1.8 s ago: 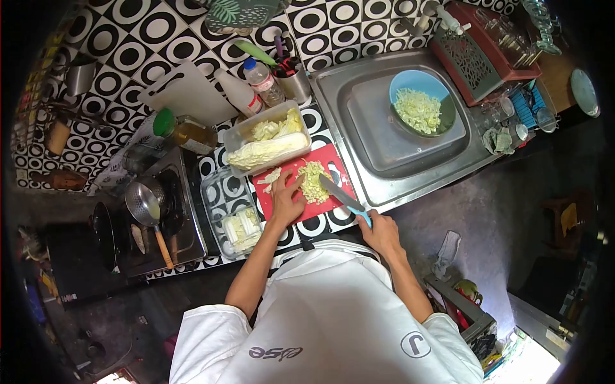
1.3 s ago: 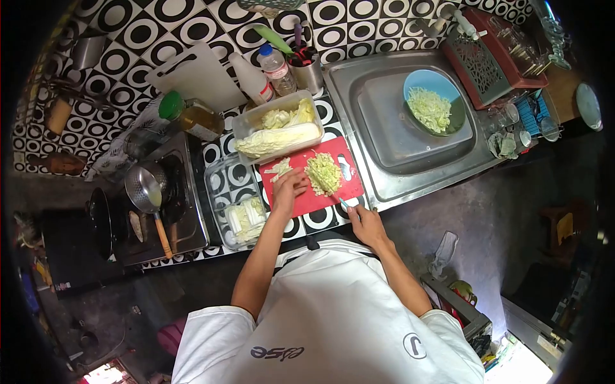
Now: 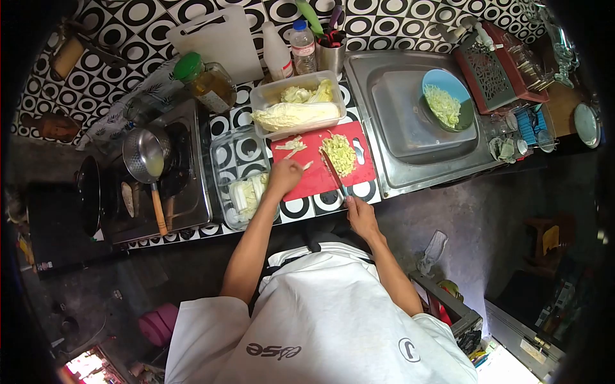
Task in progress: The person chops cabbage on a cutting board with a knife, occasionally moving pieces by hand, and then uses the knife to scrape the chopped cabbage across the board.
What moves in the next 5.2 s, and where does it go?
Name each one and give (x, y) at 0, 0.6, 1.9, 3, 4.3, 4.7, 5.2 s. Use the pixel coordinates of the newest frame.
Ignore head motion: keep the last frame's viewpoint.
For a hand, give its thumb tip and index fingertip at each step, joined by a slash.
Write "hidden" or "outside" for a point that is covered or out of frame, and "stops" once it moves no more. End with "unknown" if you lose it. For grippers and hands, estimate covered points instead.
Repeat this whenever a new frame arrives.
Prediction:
knife with light blue handle: (336, 177) (330, 184) (324, 183) (324, 185) (329, 181) (321, 187) (322, 185)
left hand: (299, 171)/(299, 169) (314, 177)/(315, 171) (313, 177)/(311, 172) (313, 177)/(311, 173) (314, 173)/(312, 166) (304, 174)/(305, 168) (304, 180)/(304, 176)
right hand: (348, 197)/(347, 206) (340, 204)/(346, 213) (333, 204)/(341, 211) (333, 208)/(339, 216) (337, 204)/(344, 211) (330, 210)/(338, 216) (334, 209)/(342, 216)

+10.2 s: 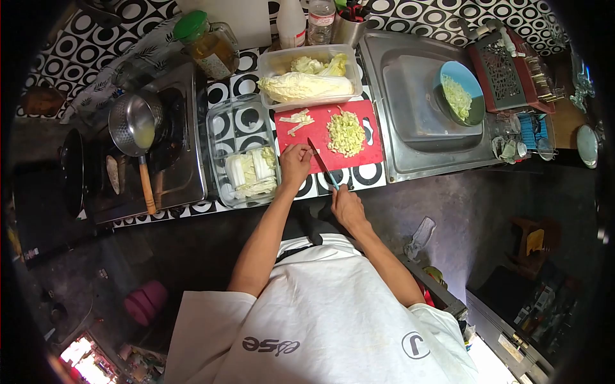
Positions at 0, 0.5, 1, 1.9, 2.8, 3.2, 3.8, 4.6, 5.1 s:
knife with light blue handle: (324, 165) (324, 168) (325, 163) (336, 161) (343, 157) (341, 160) (328, 170) (334, 163) (330, 163)
pale cabbage strip: (295, 129) (295, 129) (295, 129) (297, 127) (305, 135) (310, 151) stops
left hand: (310, 152)/(308, 150) (309, 154)/(307, 149) (311, 153)/(308, 148) (300, 133)/(298, 128) (313, 139)/(311, 136) (300, 156)/(303, 148) (310, 154)/(309, 146) (320, 151)/(318, 147) (317, 153)/(317, 148)
right hand: (334, 190)/(342, 195) (334, 194)/(341, 199) (336, 189)/(343, 194) (344, 188)/(349, 193) (348, 184)/(350, 191) (347, 186)/(349, 192) (339, 194)/(345, 199) stops

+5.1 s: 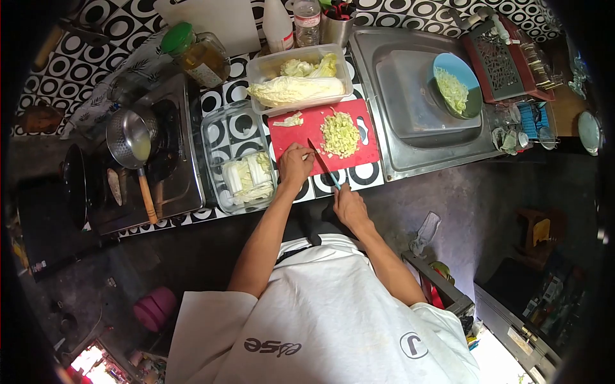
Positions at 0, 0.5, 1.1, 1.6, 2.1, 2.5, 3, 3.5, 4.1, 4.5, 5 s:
left hand: (312, 155)/(312, 150) (310, 155)/(311, 150) (303, 158)/(303, 154) (304, 157)/(303, 155) (311, 155)/(309, 150) (307, 160)/(304, 156) stops
right hand: (336, 191)/(345, 195) (332, 183)/(340, 187) (332, 190)/(340, 195) (336, 193)/(344, 196) (335, 187)/(339, 186) (337, 188)/(341, 181) (337, 191)/(339, 177) (336, 194)/(337, 173) (334, 185)/(334, 167) stops

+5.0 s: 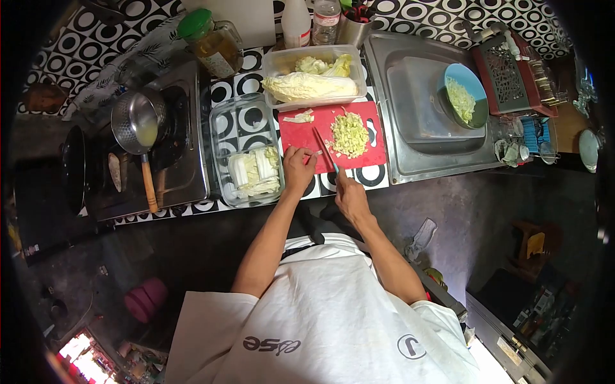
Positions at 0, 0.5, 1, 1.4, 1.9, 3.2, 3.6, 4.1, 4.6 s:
right hand: (340, 189)/(341, 167) (335, 191)/(336, 171) (335, 191)/(338, 172) (337, 194)/(339, 171) (337, 191)/(339, 174) (335, 192)/(336, 177) stops

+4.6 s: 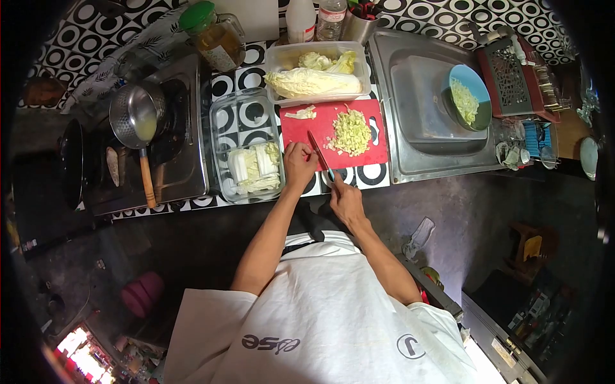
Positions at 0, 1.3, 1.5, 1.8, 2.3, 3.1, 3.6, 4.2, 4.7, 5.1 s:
knife with light blue handle: (323, 159) (323, 174) (342, 157) (343, 162) (337, 167) (337, 160) (332, 163) (331, 157) stops
pale cabbage strip: (292, 115) (292, 115) (292, 115) (305, 110) (309, 113) (322, 148) (319, 150) stops
left hand: (314, 152)/(307, 152) (304, 140)/(305, 131) (303, 134)/(304, 126) (307, 125)/(311, 114) (312, 122)/(309, 117) (320, 154)/(321, 148) stops
right hand: (335, 191)/(335, 175) (338, 196)/(336, 182) (348, 183)/(349, 170) (352, 190)/(352, 176) (346, 193)/(346, 179) (349, 190)/(351, 166) (344, 202)/(340, 169) (340, 197)/(341, 162) (335, 197)/(335, 163) (338, 196)/(341, 157)

